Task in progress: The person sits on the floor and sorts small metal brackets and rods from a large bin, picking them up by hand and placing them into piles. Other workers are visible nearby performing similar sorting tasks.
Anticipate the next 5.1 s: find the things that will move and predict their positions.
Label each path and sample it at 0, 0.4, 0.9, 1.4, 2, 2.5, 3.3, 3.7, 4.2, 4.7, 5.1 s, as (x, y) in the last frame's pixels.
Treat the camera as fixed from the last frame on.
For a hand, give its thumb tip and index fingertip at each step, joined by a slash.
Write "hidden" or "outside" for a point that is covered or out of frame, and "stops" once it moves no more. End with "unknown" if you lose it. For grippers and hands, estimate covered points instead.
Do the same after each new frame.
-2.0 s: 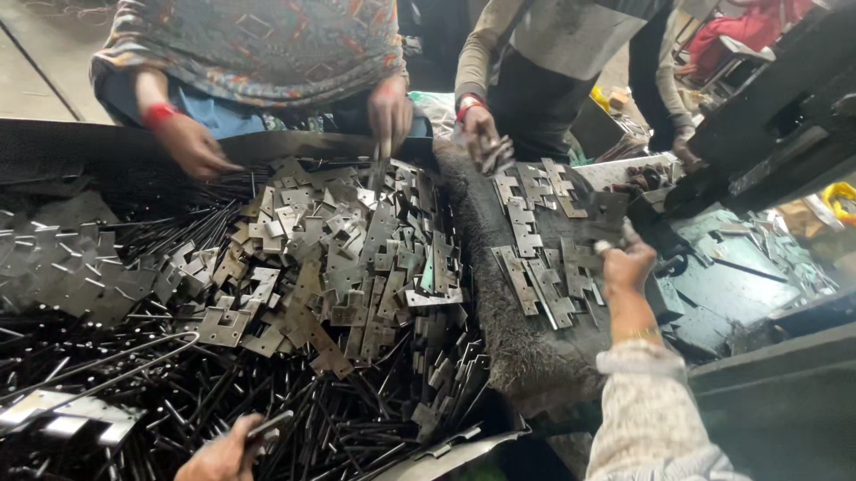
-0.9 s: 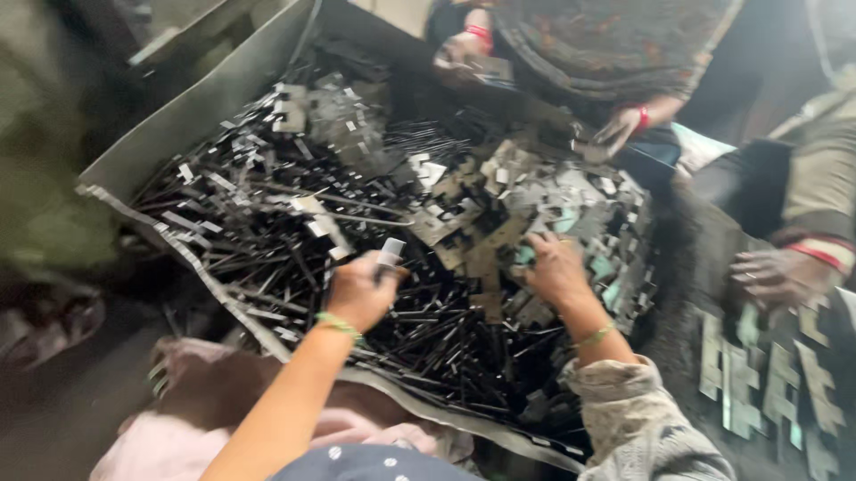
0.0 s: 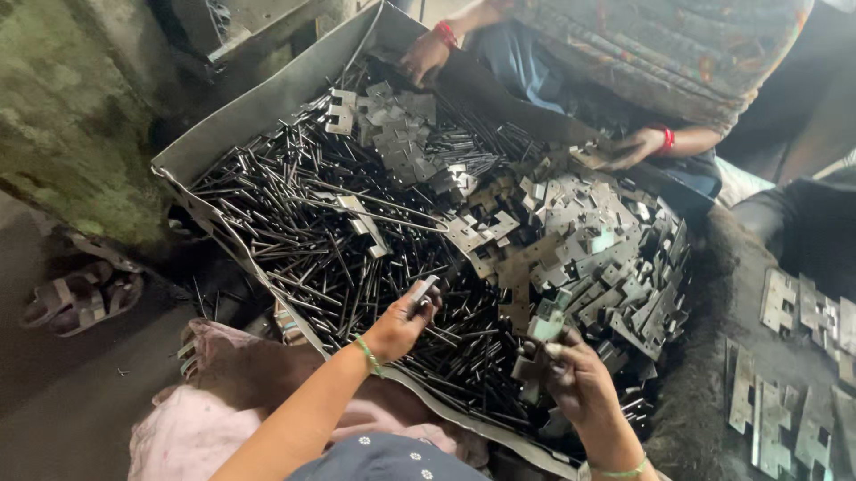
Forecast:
long bent wire loop: (388, 214) (388, 214) (388, 214) (388, 214) (319, 188) (378, 255) (300, 150) stops
hinge leaf with pin: (423, 294) (425, 324) (494, 322) (814, 389) hidden hidden hidden hidden hidden hidden hidden
notched steel hinge leaf: (540, 345) (476, 311) (503, 311) (820, 392) hidden hidden hidden hidden hidden hidden hidden
steel hinge: (364, 224) (364, 224) (364, 224) (388, 223) (269, 213) (334, 247) (321, 268) (326, 253) (264, 305) (346, 339) (455, 357)
notched steel hinge leaf: hidden hidden hidden hidden hidden (563, 322) (561, 361) (518, 319) (434, 321) (470, 329) (464, 372)
left hand: (434, 312)/(441, 303) (446, 341)/(456, 308) (453, 335)/(449, 290) (391, 257)/(412, 242) (292, 204)/(292, 204) (322, 281)/(341, 253) (290, 249)/(282, 238) (305, 283)/(296, 272) (289, 324)/(293, 271) (362, 321)/(374, 307) (454, 325)/(470, 322)
right hand: (555, 351)/(548, 336) (490, 354)/(484, 316) (508, 338)/(501, 303) (783, 395)/(823, 371) (570, 309)/(557, 295) (586, 316)/(570, 294) (579, 321)/(537, 316) (515, 324)/(513, 291) (459, 350)/(449, 328) (497, 352)/(490, 333) (474, 389)/(472, 349)

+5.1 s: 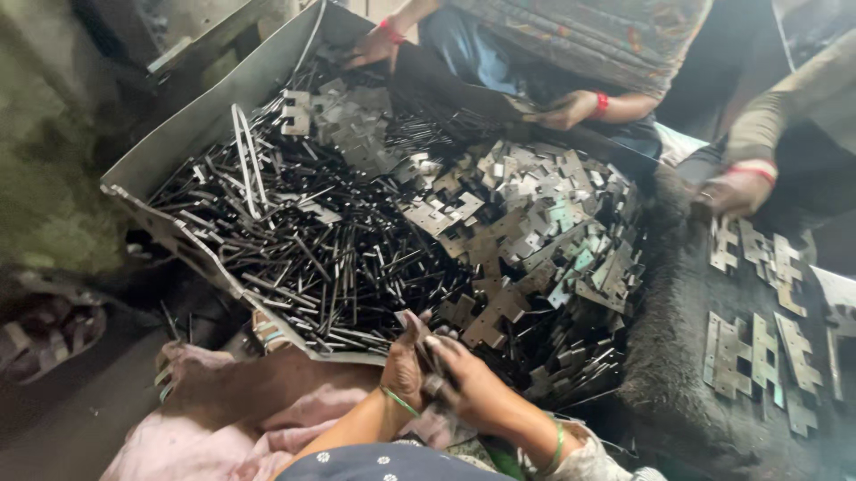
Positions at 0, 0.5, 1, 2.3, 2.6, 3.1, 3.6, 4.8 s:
steel hinge: (420, 345) (718, 257) hidden hidden hidden hidden hidden hidden
steel hinge: hidden hidden hidden (340, 292) (325, 344) stops
hinge leaf with pin: hidden hidden hidden (413, 202) (413, 202) (450, 183) (442, 185) (425, 316)
left hand: (414, 314)/(431, 308) (341, 298)/(324, 273) (173, 359)/(156, 353) (224, 354)/(221, 343) (224, 355)/(225, 346) (234, 363)/(235, 352) (235, 365)/(237, 355) (241, 374)/(242, 362)
right hand: (442, 373)/(435, 334) (697, 288)/(712, 264) (473, 244)/(468, 216) (410, 283)/(394, 260) (454, 243)/(470, 220) (463, 188)/(492, 195) (445, 195)/(472, 191) (429, 201)/(436, 175)

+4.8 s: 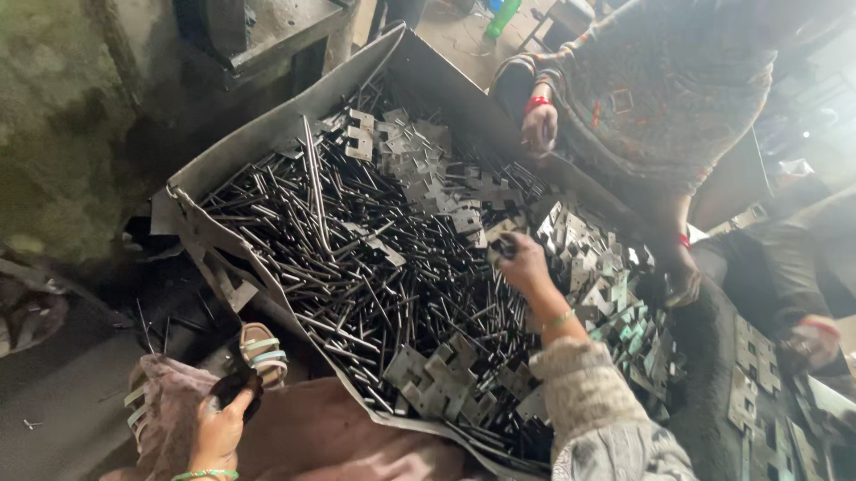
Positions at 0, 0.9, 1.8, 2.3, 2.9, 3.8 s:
bunch of hinge leaves: (479, 222) (452, 209) (436, 360) (458, 366) hidden hidden
bunch of hinge leaves: hidden hidden (425, 190) (425, 190) (421, 175) (433, 309)
left hand: (250, 388)/(253, 376) (257, 390)/(262, 379) (258, 383)/(262, 374) (257, 394)/(259, 383) (262, 395)/(266, 385) (251, 364)/(244, 354)
right hand: (482, 258)/(492, 236) (454, 223)/(470, 223) (468, 364)/(456, 330) (432, 213)/(448, 184) (417, 204)/(436, 179) (451, 324)/(448, 295)

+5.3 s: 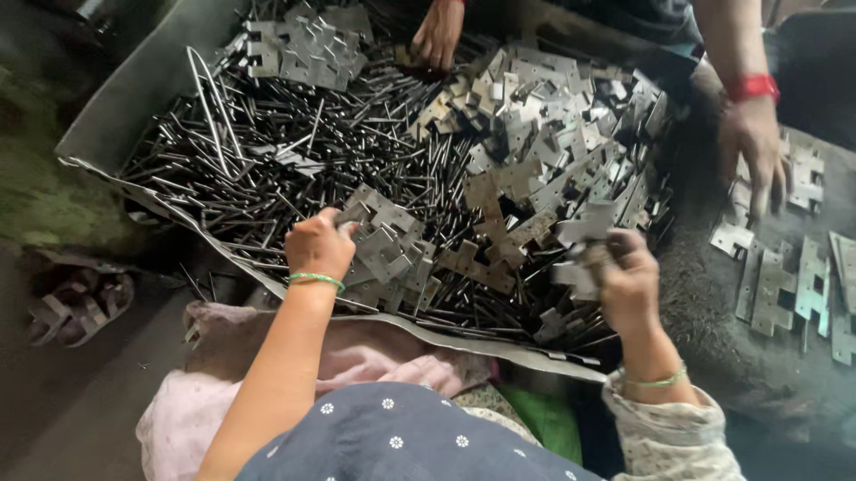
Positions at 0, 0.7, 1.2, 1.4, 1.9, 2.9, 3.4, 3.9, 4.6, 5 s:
notched steel hinge leaf: (584, 247) (532, 284) (511, 270) (471, 265) (580, 280) hidden hidden hidden hidden hidden
hinge leaf with pin: (350, 220) (329, 253) (311, 261) (406, 281) (575, 262) hidden hidden hidden hidden hidden
notched steel hinge leaf: hidden hidden hidden hidden hidden hidden (560, 298) (596, 286) (580, 296) (581, 299)
hinge leaf with pin: hidden hidden hidden hidden hidden (345, 221) (457, 301) (462, 285) (474, 301) (419, 259)
left hand: (357, 222)/(343, 218) (322, 270)/(334, 245) (340, 268)/(349, 260) (386, 269)/(408, 267) (396, 254)/(352, 207) (378, 251)/(378, 246) (468, 306)/(466, 306) (461, 304)/(469, 296) (486, 319)/(483, 316) (428, 262)/(429, 257)
right hand: (589, 253)/(588, 236) (535, 288)/(536, 256) (512, 285)/(509, 255) (484, 302)/(477, 260) (599, 303)/(588, 268) (551, 297)/(532, 277) (588, 295)/(583, 282) (612, 279)/(611, 269) (597, 278)/(588, 272) (590, 280)/(579, 269)

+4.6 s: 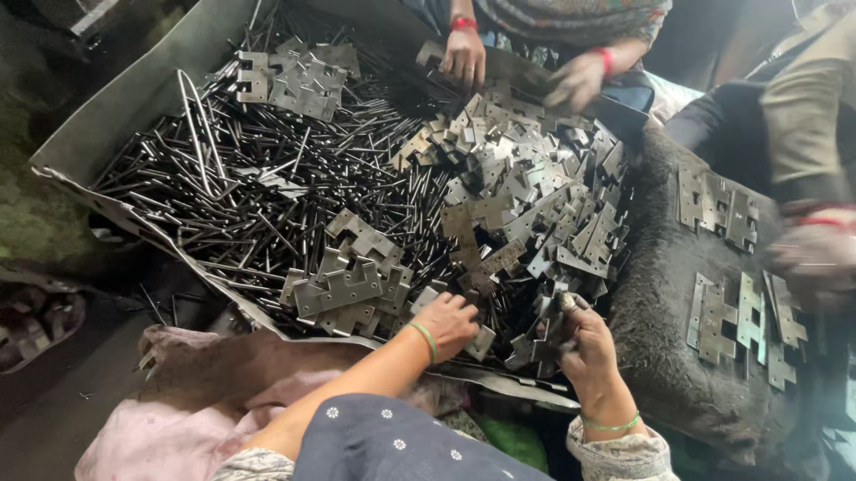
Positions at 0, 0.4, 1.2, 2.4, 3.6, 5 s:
notched steel hinge leaf: (555, 314) (555, 316) (695, 287) (682, 290) stops
hinge leaf with pin: (455, 321) (408, 275) hidden hidden hidden hidden
notched steel hinge leaf: hidden hidden hidden (495, 282) (469, 276) hidden
hinge leaf with pin: hidden hidden hidden (375, 254) (380, 297) (394, 277)
left hand: (465, 338)/(462, 336) (417, 278)/(418, 272) (379, 297)/(392, 248) (378, 271)/(381, 238) (394, 304)/(407, 292) (359, 255)/(388, 261)
right hand: (567, 302)/(559, 296) (562, 303)/(551, 293) (658, 298)/(664, 279) (521, 288)/(512, 281) (458, 284)/(460, 262) (461, 304)/(452, 263)

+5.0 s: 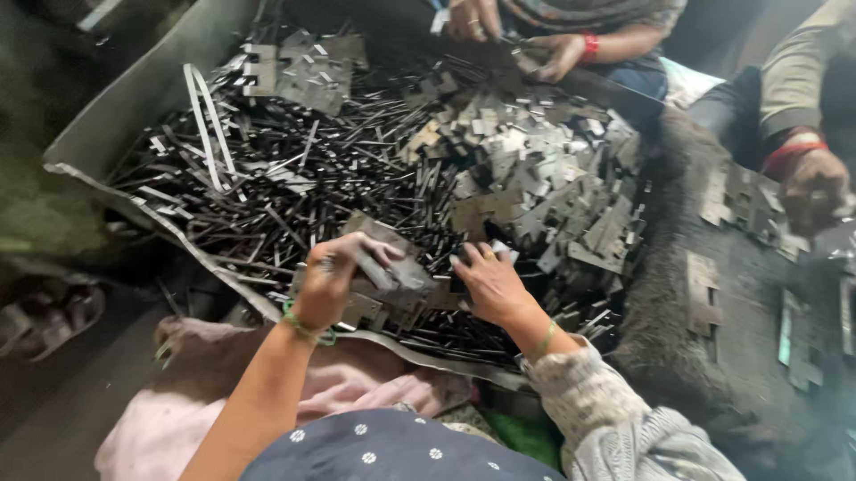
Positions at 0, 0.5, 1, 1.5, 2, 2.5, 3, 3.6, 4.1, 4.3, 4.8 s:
hinge leaf with pin: (392, 274) (342, 211) (412, 312) (284, 252) (400, 311) (535, 282) (693, 259) hidden hidden hidden hidden
notched steel hinge leaf: hidden hidden hidden (497, 297) (475, 283) (543, 283) (698, 263) hidden hidden hidden hidden
hinge leaf with pin: hidden hidden hidden hidden hidden hidden hidden (268, 265) (181, 270) (254, 219) (237, 234)
notched steel hinge leaf: hidden hidden hidden hidden hidden hidden hidden (333, 288) (427, 287) (482, 289) (488, 262)
left hand: (356, 251)/(385, 257) (379, 242)/(374, 222) (400, 322)/(398, 318) (322, 260)/(322, 258) (378, 286)/(404, 273) (411, 292)/(393, 273) (378, 279)/(349, 247) (270, 263)/(267, 254) (221, 269)/(186, 215) (267, 238)/(263, 223) (268, 226)/(281, 229)
right hand: (465, 299)/(457, 256) (465, 301)/(467, 287) (502, 338)/(510, 309) (513, 328)/(512, 312) (481, 310)/(481, 271) (561, 300)/(555, 272) (660, 277)/(658, 253) (354, 317)/(344, 279) (448, 300)/(441, 289) (502, 306)/(489, 289) (500, 291)/(494, 263)

